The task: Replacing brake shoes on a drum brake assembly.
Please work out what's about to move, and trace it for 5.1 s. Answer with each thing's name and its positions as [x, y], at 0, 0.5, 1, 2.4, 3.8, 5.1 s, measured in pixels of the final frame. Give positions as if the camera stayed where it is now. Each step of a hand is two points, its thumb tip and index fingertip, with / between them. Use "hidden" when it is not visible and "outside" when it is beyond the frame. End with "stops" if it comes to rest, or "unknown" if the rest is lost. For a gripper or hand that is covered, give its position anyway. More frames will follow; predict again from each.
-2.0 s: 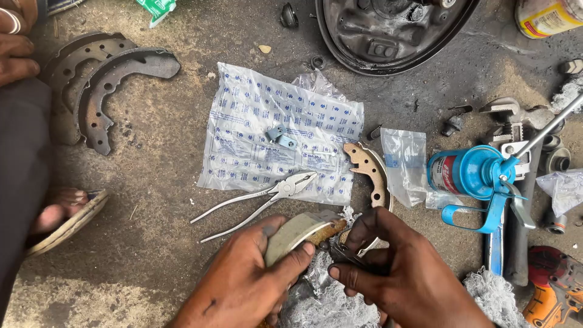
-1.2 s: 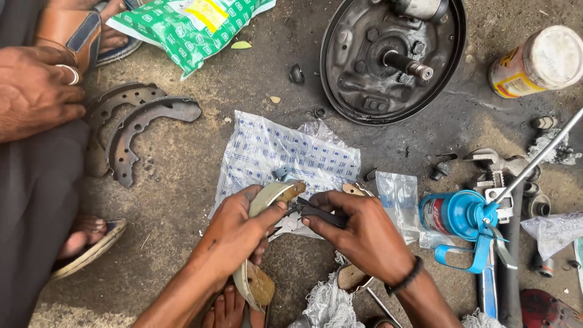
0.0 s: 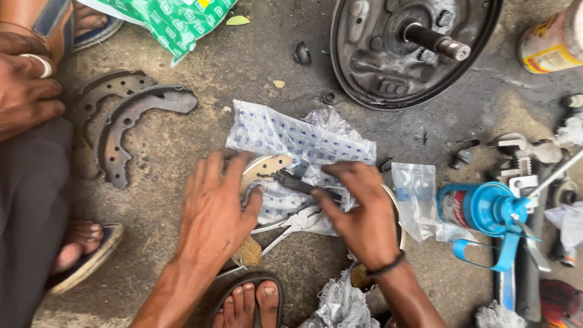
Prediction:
new brake shoe with tan web: [251, 175] [242, 200] stops
new brake shoe with tan web: [396, 219] [396, 219] [449, 238] [408, 238] [429, 235] [405, 262]
dark metal adjuster strut: [302, 186] [344, 198] stops
short black coil spring: hidden hidden hidden hidden [371, 249] [382, 268]
left hand: [255, 190]/[241, 156] [296, 209]/[327, 188] [302, 211]/[325, 195] [352, 269]/[354, 246] [364, 263]/[355, 248] [373, 275]/[339, 212]
right hand: [316, 194]/[323, 170] [418, 259]/[419, 248] [403, 259]/[399, 252] unknown

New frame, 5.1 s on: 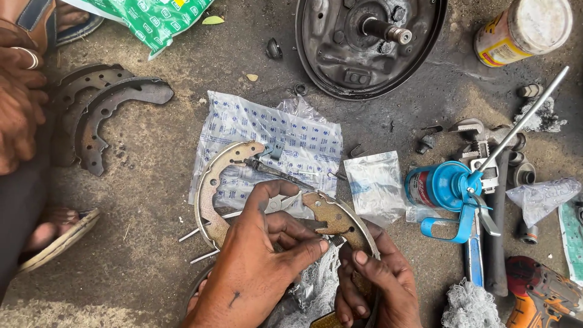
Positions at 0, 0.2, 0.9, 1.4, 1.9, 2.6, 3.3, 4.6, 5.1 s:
new brake shoe with tan web: [206, 190] [206, 190] [219, 240] [233, 242] [218, 192] [226, 185] [229, 181] [228, 189] [226, 189]
new brake shoe with tan web: [357, 235] [354, 234] [336, 188] [323, 183] [329, 184] [334, 180] [326, 177] [330, 186] [351, 187]
dark metal adjuster strut: [278, 173] [278, 173] [292, 174] [291, 169] [298, 171] [306, 171] [304, 172] [311, 176] [311, 177]
short black coil spring: [333, 240] [331, 239] [318, 190] [307, 182] [310, 177] hidden hidden hidden hidden
left hand: [324, 245]/[296, 192] [318, 244]/[300, 192] [272, 180]/[276, 166] [276, 179]/[280, 167] [273, 195]/[275, 179] [285, 185]/[285, 170] [282, 185]/[279, 176] [304, 184]/[288, 177] [305, 182]/[287, 181]
right hand: [355, 259]/[351, 226] [349, 244]/[343, 234] [329, 194]/[330, 194] [308, 189]/[320, 180] [312, 187]/[326, 181] [317, 181]/[347, 163] [313, 181]/[339, 155] [319, 197]/[341, 165] [337, 188]/[350, 176]

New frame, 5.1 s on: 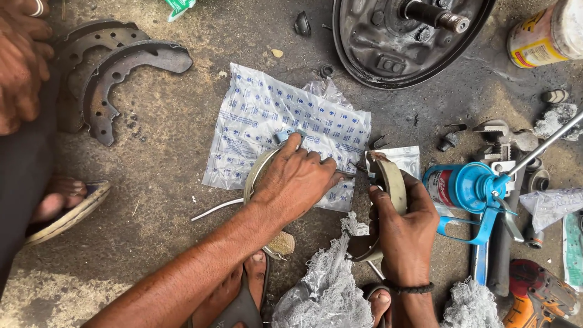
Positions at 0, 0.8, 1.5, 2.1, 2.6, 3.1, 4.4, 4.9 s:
new brake shoe with tan web: [256, 179] [255, 182] [255, 183] [259, 186] [261, 187] [267, 191] [263, 188] [261, 180]
new brake shoe with tan web: [392, 190] [373, 187] [375, 185] [378, 184] [378, 183] [371, 181] [373, 188] [368, 178]
left hand: [338, 180]/[317, 176] [336, 174]/[316, 169] [322, 178]/[316, 168] [321, 177]/[320, 167] [328, 178]/[325, 167] [332, 183]/[326, 171] [326, 182]/[327, 170] [324, 181]/[320, 175]
right hand: [374, 189]/[387, 178] [357, 194]/[379, 164] [351, 182]/[371, 167] [352, 186]/[372, 167] [361, 189]/[367, 168] [353, 186]/[373, 159] [361, 189]/[365, 167] [356, 181]/[362, 161]

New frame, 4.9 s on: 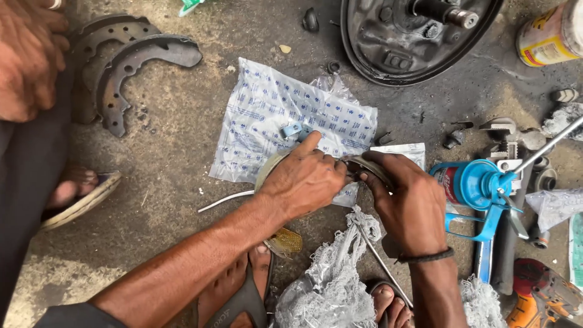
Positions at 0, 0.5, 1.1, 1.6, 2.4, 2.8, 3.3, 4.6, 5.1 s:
new brake shoe with tan web: [268, 173] [268, 170] [268, 171] [270, 171] [279, 188] [279, 186] [272, 235] [288, 261] [284, 287]
new brake shoe with tan web: [375, 173] [369, 177] [376, 188] [381, 193] [405, 191] [428, 206] [445, 235] [486, 298] [458, 323]
dark metal adjuster strut: hidden hidden [345, 176] [353, 179] [378, 178] [387, 187] [407, 225] hidden hidden
short black coil spring: hidden hidden hidden hidden [388, 187] [402, 196] hidden hidden hidden
left hand: [331, 176]/[326, 170] [339, 185]/[324, 176] [340, 179]/[327, 169] [348, 185]/[332, 171] [341, 195]/[340, 182] [358, 197]/[351, 179] [361, 245]/[359, 216] [429, 305]/[395, 322] unknown
right hand: [363, 176]/[370, 156] [360, 181]/[365, 160] [364, 188]/[380, 165] [369, 198]/[376, 173] [391, 197]/[412, 170] [403, 208]/[445, 175] [412, 242]/[435, 205] [466, 315]/[463, 273] [491, 325]/[491, 302]

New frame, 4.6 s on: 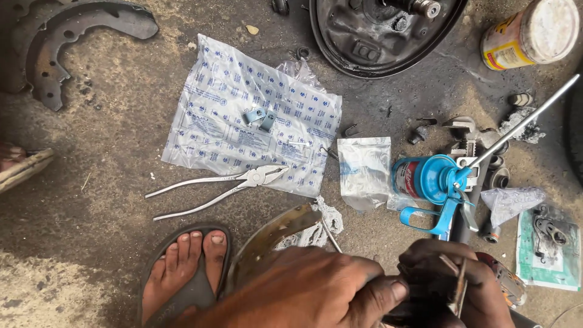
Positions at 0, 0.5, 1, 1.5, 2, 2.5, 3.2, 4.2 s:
new brake shoe with tan web: [255, 246] [249, 275] [244, 297] [233, 291] [234, 223] [235, 119] [249, 56] [324, 75]
new brake shoe with tan web: [455, 287] [423, 311] [423, 314] [403, 325] [369, 263] [374, 170] [350, 164] [390, 165]
dark metal adjuster strut: hidden hidden outside outside [325, 283] [303, 154] [302, 134] [312, 136]
short black coil spring: hidden hidden hidden outside [353, 285] [342, 159] [331, 148] [342, 152]
right hand: [435, 304]/[434, 262] [454, 313]/[456, 291] [438, 327]/[418, 283] [416, 286]/[388, 295] [389, 276]/[353, 249] [384, 149]/[359, 161] [351, 152]/[359, 157] [310, 198]/[321, 166]

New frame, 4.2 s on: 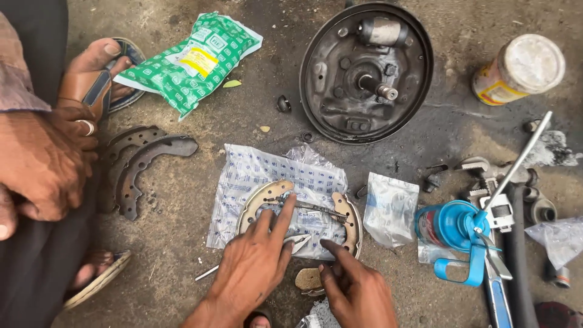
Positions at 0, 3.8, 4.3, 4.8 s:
wad of white cotton waste: hidden hidden [344, 308] [314, 302]

